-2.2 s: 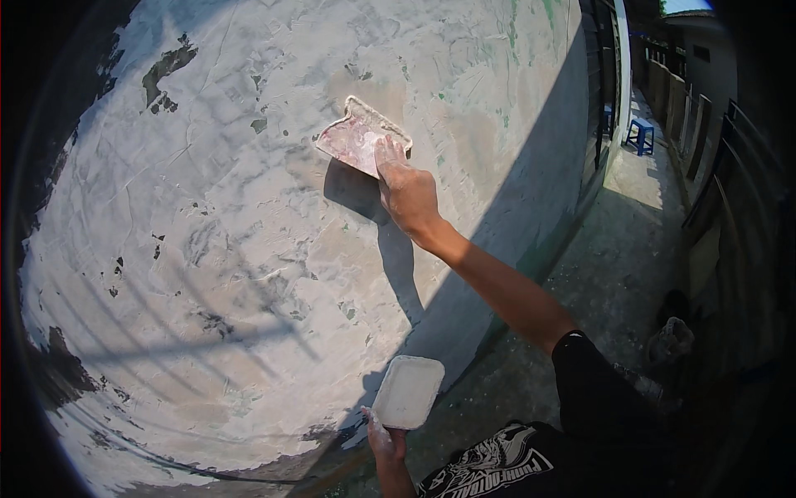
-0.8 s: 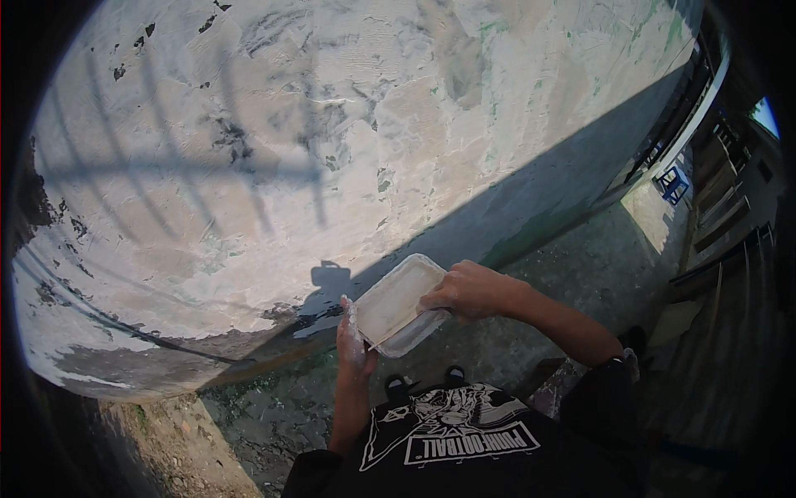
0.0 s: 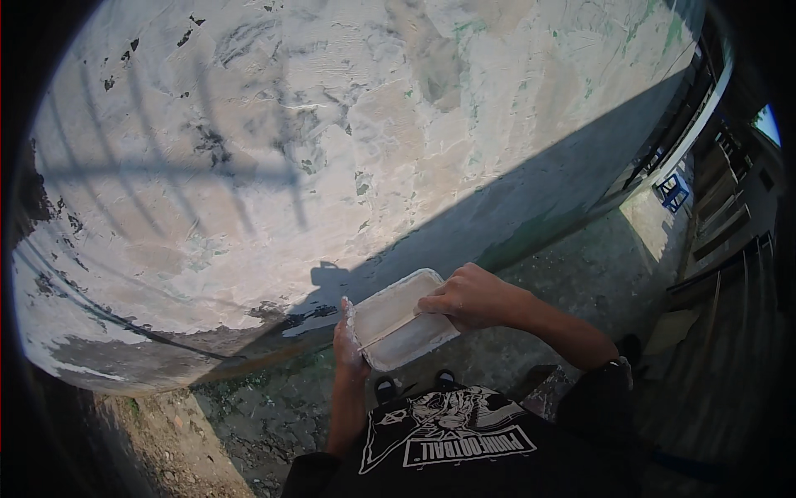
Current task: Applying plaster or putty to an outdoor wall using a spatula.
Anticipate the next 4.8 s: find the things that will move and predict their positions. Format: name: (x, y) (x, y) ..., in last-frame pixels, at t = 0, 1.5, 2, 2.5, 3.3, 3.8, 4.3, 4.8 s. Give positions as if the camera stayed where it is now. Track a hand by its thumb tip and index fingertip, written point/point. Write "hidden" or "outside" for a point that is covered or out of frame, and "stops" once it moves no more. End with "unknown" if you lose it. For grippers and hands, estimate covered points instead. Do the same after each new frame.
wide pink plaster spatula: (392, 330) (456, 57) (450, 63) (422, 111) (384, 244) (430, 267) (477, 251) (525, 261)
white rectangular plaster tray: (403, 320) (380, 299) (372, 296) (356, 307) (366, 311) (398, 321) (438, 306) (510, 283)
left hand: (342, 303)/(375, 302) (322, 302)/(350, 291) (317, 292)/(346, 285) (303, 297)/(332, 294) (312, 296)/(348, 294) (351, 303)/(389, 303) (390, 290)/(427, 285) (464, 264)/(496, 259)
right hand: (444, 315)/(426, 308) (459, 103)/(472, 68) (457, 107)/(464, 75) (417, 158)/(432, 121) (409, 264)/(412, 254) (441, 292)/(442, 280) (494, 273)/(491, 264) (553, 276)/(555, 264)

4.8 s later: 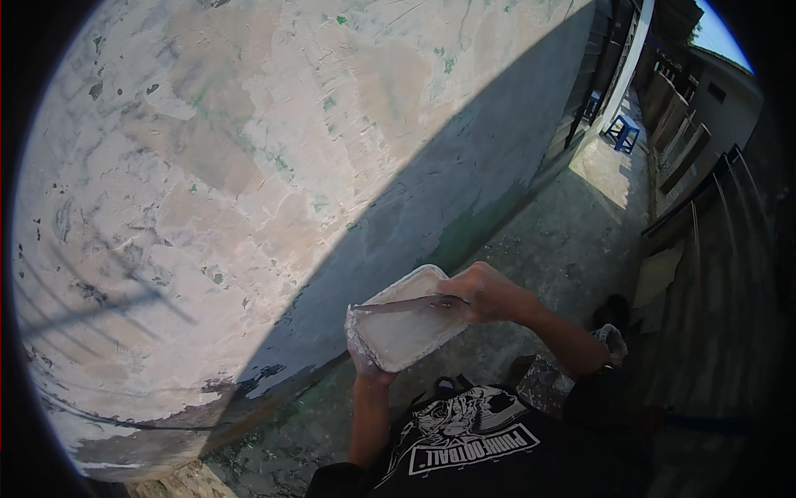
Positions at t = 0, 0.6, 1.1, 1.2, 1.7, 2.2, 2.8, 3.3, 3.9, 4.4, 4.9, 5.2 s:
wide pink plaster spatula: (400, 305) (423, 341) (406, 355) (397, 348) (375, 352) (379, 314) (455, 169) outside outside outside (431, 13) (493, 1)
white rectangular plaster tray: (408, 321) (421, 323) (408, 337) (406, 338) (387, 343) (392, 323) (411, 273) (450, 240) (445, 254) (442, 250) (438, 251) (442, 257)
left hand: (348, 316)/(385, 299) (366, 321)/(405, 305) (350, 334)/(392, 318) (345, 334)/(389, 318) (328, 336)/(370, 324) (333, 309)/(377, 302) (345, 268)/(393, 253) (392, 245)/(433, 227) (392, 267)/(424, 247) stops
right hand: (443, 312)/(441, 297) (469, 323)/(454, 319) (452, 338)/(431, 334) (445, 338)/(424, 333) (417, 343)/(401, 338) (425, 326)/(415, 316) (478, 186)/(461, 180) outside outside (494, 14)/outside (451, 52)/(454, 27) (489, 35)/(500, 16)

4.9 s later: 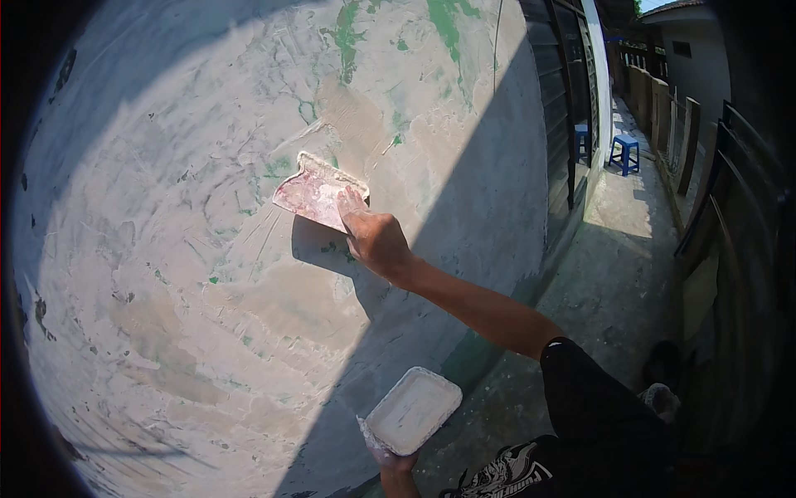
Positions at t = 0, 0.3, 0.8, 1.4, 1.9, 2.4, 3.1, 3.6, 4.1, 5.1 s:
wide pink plaster spatula: (320, 193) (388, 132) (406, 130) (396, 302) (419, 441) (411, 455) (388, 402) (392, 240) (339, 275) (346, 274)
white rectangular plaster tray: (413, 411) (419, 415) (424, 415) (433, 414) (425, 424) (411, 437) (405, 435) (401, 426) (392, 436) (395, 437)
left hand: (366, 424)/(394, 406) (368, 427)/(399, 408) (375, 429)/(405, 410) (378, 432)/(411, 406) (372, 440)/(405, 414) (361, 453)/(391, 429) (351, 442)/(380, 418) (344, 446)/(377, 419) (341, 456)/(371, 430) (347, 451)/(376, 430)
right hand: (357, 226)/(349, 198) (400, 176)/(402, 147) (413, 174)/(411, 156) (430, 307)/(417, 290) (464, 411)/(439, 416) (446, 431)/(425, 434) (428, 411)/(409, 401) (403, 275)/(401, 261) (364, 310)/(357, 287) (355, 314)/(355, 288)

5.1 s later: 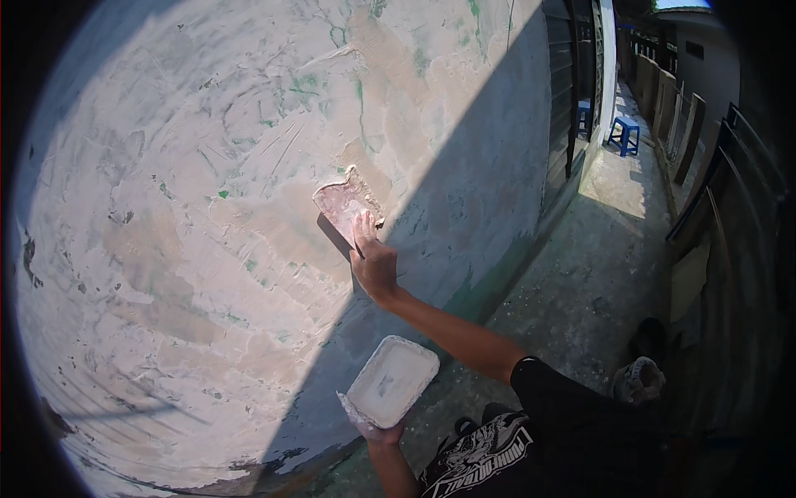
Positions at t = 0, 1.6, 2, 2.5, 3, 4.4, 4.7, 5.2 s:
wide pink plaster spatula: (348, 205) (358, 189) (344, 258) (390, 361) (410, 360) (485, 319) (487, 296) (491, 210)
white rectangular plaster tray: (392, 382) (400, 374) (392, 378) (413, 369) (435, 364) (474, 303) (479, 290) (493, 265)
left hand: (342, 399)/(372, 375) (348, 391)/(382, 368) (343, 394)/(375, 370) (351, 379)/(382, 358) (373, 363)/(410, 345) (422, 311)/(456, 293) (432, 298)/(460, 281) (441, 266)/(465, 248)
right hand: (354, 248)/(357, 220) (376, 228)/(372, 206) (369, 281)/(365, 266) (419, 353)/(405, 343) (451, 347)/(439, 339) (517, 298)/(506, 296) (518, 281)/(510, 276) (509, 212)/(497, 204)

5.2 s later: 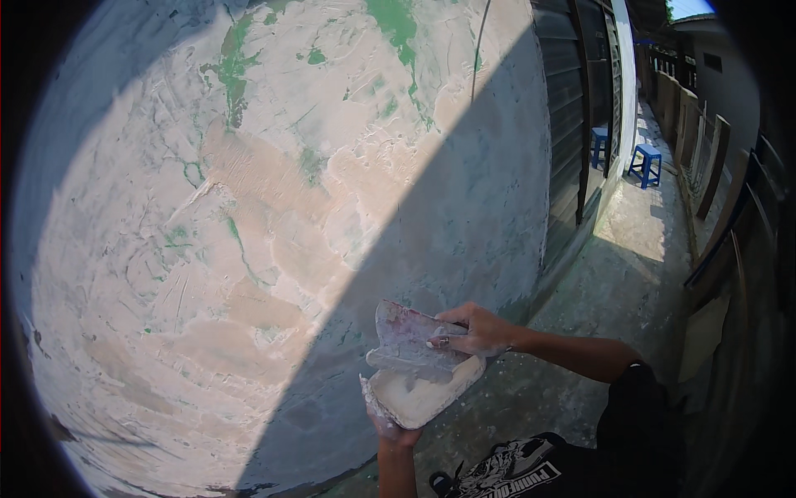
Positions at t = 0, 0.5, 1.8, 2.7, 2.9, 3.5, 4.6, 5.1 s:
wide pink plaster spatula: (414, 341) (430, 198) (386, 36) (385, 11) (363, 52) (378, 54) (414, 227) (443, 331)
white rectangular plaster tray: (425, 386) (423, 316) (481, 242) (471, 273) (474, 287) (463, 294) (439, 315) (452, 328)
left hand: (363, 384)/(398, 363) (355, 333)/(400, 307) (415, 247)/(460, 227) (420, 301)/(449, 271) (423, 322)/(449, 286) (407, 320)/(439, 290) (375, 329)/(416, 307) (393, 339)/(435, 314)
right hand: (435, 347)/(427, 330) (451, 191)/(435, 201) (418, 56)/(410, 39) (415, 36)/(415, 31) (385, 87)/(385, 80) (393, 89)/(396, 89) (445, 220)/(443, 212) (480, 307)/(471, 303)

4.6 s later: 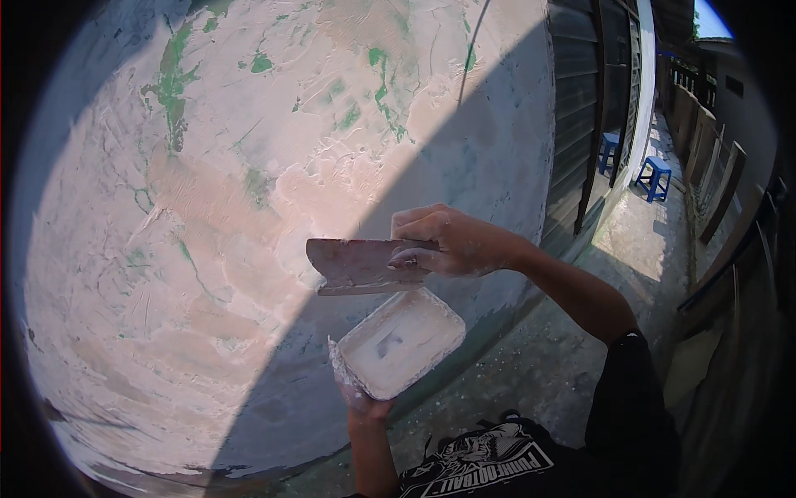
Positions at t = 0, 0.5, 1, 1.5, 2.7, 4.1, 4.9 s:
wide pink plaster spatula: (363, 265) (393, 368) (389, 390) (401, 389) (464, 42) (424, 73) (467, 52)
white rectangular plaster tray: (399, 342) (410, 359) (398, 367) (397, 359) (400, 330) (400, 325) (416, 322)
left hand: (332, 351)/(376, 331) (349, 363)/(395, 342) (339, 375)/(382, 352) (345, 369)/(378, 346) (343, 350)/(377, 325) (342, 338)/(379, 320) (355, 326)/(398, 309)
right hand: (399, 260)/(399, 249) (436, 348)/(427, 344) (430, 369)/(418, 365) (440, 363)/(428, 360) (463, 70)/(469, 67) (429, 111)/(439, 93) (474, 90)/(479, 72)

